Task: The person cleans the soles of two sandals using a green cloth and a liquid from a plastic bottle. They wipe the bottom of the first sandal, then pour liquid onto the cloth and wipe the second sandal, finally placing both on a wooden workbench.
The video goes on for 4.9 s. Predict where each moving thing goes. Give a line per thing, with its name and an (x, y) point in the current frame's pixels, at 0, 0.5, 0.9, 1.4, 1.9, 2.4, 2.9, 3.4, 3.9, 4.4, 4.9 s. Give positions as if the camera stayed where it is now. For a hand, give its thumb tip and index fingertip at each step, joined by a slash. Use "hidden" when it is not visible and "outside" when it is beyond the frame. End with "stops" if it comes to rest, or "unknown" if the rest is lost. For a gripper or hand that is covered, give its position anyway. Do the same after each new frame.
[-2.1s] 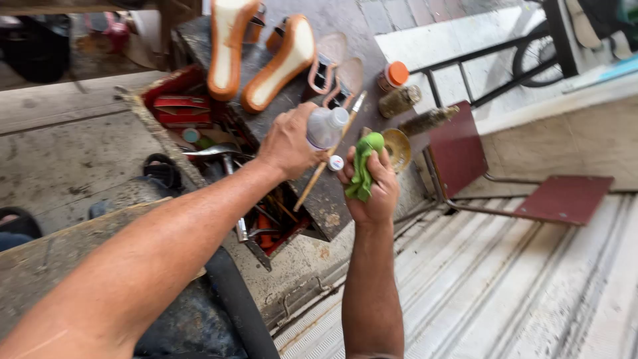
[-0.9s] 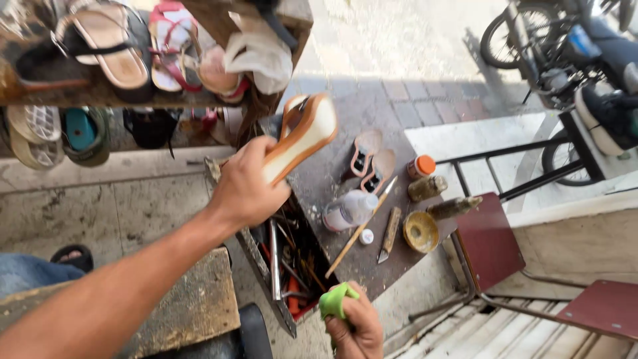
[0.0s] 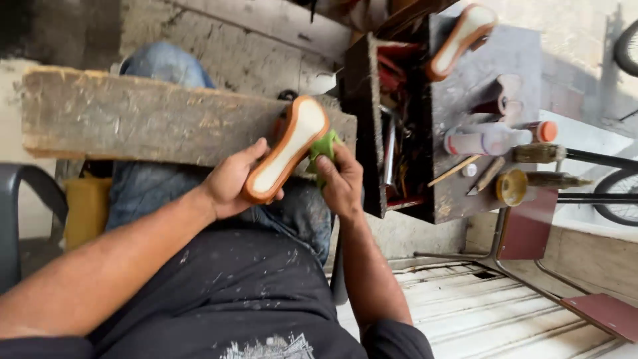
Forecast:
green cloth: (323, 151) (297, 175) (315, 164) (292, 188) (274, 184) (284, 167) (268, 204) (282, 173) (280, 171) (311, 135) (311, 113)
orange sandal with white sole: (287, 150) (290, 152) (293, 152) (294, 151) (299, 146) (297, 152) (294, 153) (294, 155) (291, 155) (285, 165) (285, 167)
left hand: (265, 137)/(279, 163) (274, 157)/(289, 166) (279, 159)/(294, 162) (280, 158)/(290, 164) (284, 152)/(294, 175) (281, 155)/(294, 176) (286, 153)/(297, 175) (277, 161)/(289, 179) (280, 160)/(289, 179) (285, 171)/(286, 174) (289, 181)/(282, 188)
right hand: (323, 154)/(317, 150) (293, 185)/(291, 186) (315, 175)/(308, 179) (291, 200)/(283, 198) (279, 195)/(269, 195) (281, 179)/(280, 177) (270, 210)/(260, 211) (287, 182)/(278, 182) (287, 182)/(282, 182) (313, 147)/(312, 150) (310, 124)/(307, 127)

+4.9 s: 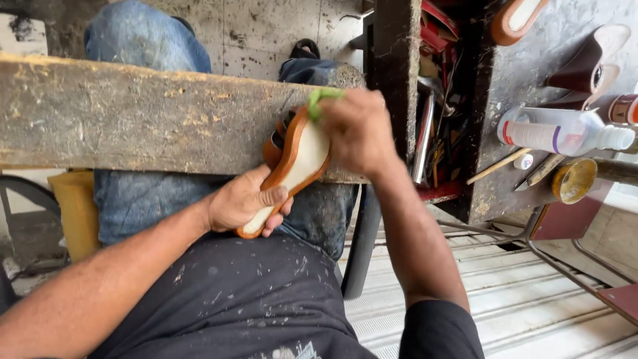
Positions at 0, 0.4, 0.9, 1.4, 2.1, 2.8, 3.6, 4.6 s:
green cloth: (322, 101) (297, 129) (331, 98) (333, 144) (327, 167) (336, 168) (293, 125) (271, 205)
left hand: (294, 188)/(288, 191) (295, 185)/(289, 198) (295, 181)/(290, 199) (287, 178)/(285, 194) (273, 163)/(291, 193) (273, 155)/(296, 201) (264, 147)/(289, 202) (263, 144)/(314, 165)
right hand: (321, 116)/(316, 118) (308, 146)/(298, 145) (329, 113)/(325, 112) (333, 157)/(330, 161) (327, 182)/(317, 177) (330, 184)/(328, 183) (305, 141)/(299, 145) (279, 218)/(267, 218)

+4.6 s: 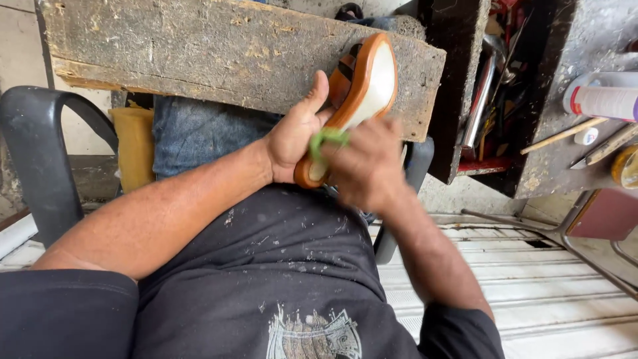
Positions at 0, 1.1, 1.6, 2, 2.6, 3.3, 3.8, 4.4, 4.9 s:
green cloth: (326, 143) (387, 81) (405, 35) (360, 57) (391, 37) (382, 156) (362, 162) (343, 150) (339, 170)
orange sandal with white sole: (350, 108) (342, 116) (343, 122) (333, 122) (337, 124) (347, 109) (357, 106) (363, 98) (359, 96)
left hand: (325, 77)/(367, 113) (330, 95)/(341, 147) (328, 108)/(336, 156) (323, 104)/(331, 158) (322, 113)/(333, 154) (329, 89)/(344, 140) (342, 66)/(364, 127) (364, 54)/(390, 106) (343, 78)/(354, 123)
right hand: (333, 157)/(320, 156) (384, 93)/(386, 97) (395, 52)/(396, 52) (379, 81)/(366, 82) (388, 55)/(388, 53) (379, 173)/(376, 170) (362, 176)/(360, 173) (346, 167)/(337, 164) (337, 182)/(334, 181)

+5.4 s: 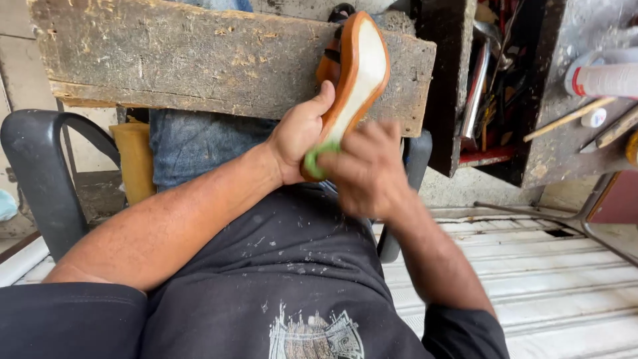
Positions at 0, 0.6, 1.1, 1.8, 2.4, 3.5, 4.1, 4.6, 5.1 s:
green cloth: (319, 159) (325, 158) (348, 102) (448, 48) (418, 8) (383, 118) (463, 126) (544, 131) outside
orange sandal with white sole: (347, 93) (361, 77) (397, 49) (372, 89) (362, 85) outside outside stops
orange sandal with white sole: outside outside outside outside outside outside outside (259, 65) hidden
left hand: (343, 67)/(370, 111) (333, 51)/(370, 91) outside/(439, 65) (365, 46)/(373, 117) (361, 51)/(365, 111) outside outside (246, 103)/(241, 38) unknown
right hand: (330, 166)/(320, 165) (360, 167)/(321, 167) (356, 111)/(341, 109) (444, 64)/(427, 76) (416, 21)/(414, 23) (391, 122)/(385, 143) (467, 141)/(448, 130) (572, 125)/(554, 126) outside

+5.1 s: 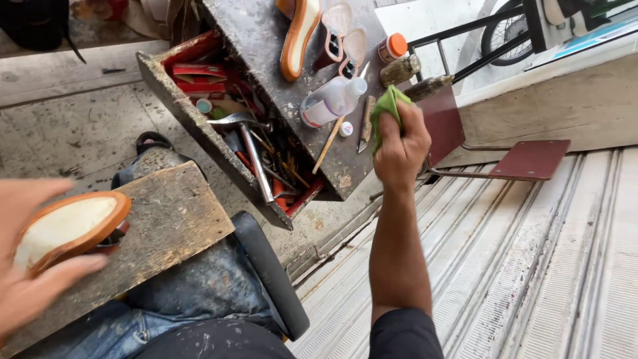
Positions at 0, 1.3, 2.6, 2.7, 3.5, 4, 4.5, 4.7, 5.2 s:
green cloth: (389, 108) (379, 147) (394, 111) (396, 124) (182, 207) (153, 195) (102, 190) (88, 213) (150, 202)
clear plastic bottle: (331, 102) (381, 108) (346, 101) (337, 102) (323, 123) stops
orange sandal with white sole: hidden hidden (75, 232) (75, 232) (75, 232) (88, 279) (95, 275) (97, 284) (94, 276)
right hand: (383, 113)/(381, 103) (382, 141)/(401, 131) (384, 111)/(395, 97) (396, 118)/(401, 106) (184, 216)/(172, 212) (152, 206)/(154, 200) (111, 209)/(98, 204) (103, 223)/(90, 222) (151, 218)/(151, 212)

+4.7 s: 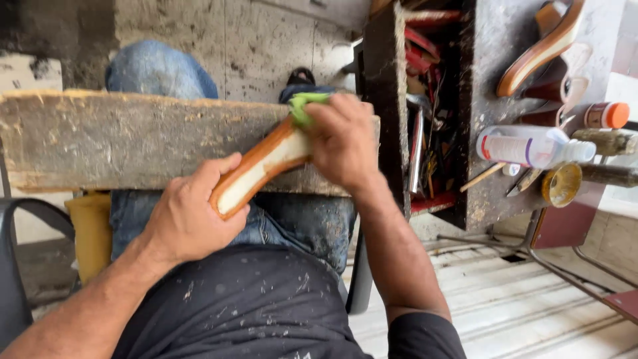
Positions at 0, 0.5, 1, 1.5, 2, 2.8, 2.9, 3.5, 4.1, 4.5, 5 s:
green cloth: (306, 107) (336, 125) (337, 109) (312, 145) (255, 187) (236, 199) (252, 173) (291, 156) (246, 171) (293, 119) (304, 161)
orange sandal with white sole: (265, 165) (269, 157) (270, 156) (275, 150) (282, 153) (283, 144) (279, 150) (272, 146) (282, 146) (266, 154) (268, 196)
left hand: (242, 204)/(235, 150) (246, 200)/(233, 154) (249, 200)/(236, 156) (268, 212)/(247, 140) (265, 197)/(249, 152) (262, 196)/(250, 152) (262, 197)/(250, 152) (265, 193)/(240, 144) (265, 202)/(252, 163) (258, 209)/(242, 162) (258, 217)/(261, 208)
right hand: (309, 121)/(302, 115) (329, 138)/(330, 134) (332, 118)/(335, 112) (303, 157)/(303, 155) (272, 189)/(269, 192) (260, 200)/(251, 197) (262, 192)/(254, 188) (285, 181)/(282, 181) (276, 170)/(259, 175) (309, 143)/(300, 152) (307, 170)/(303, 170)

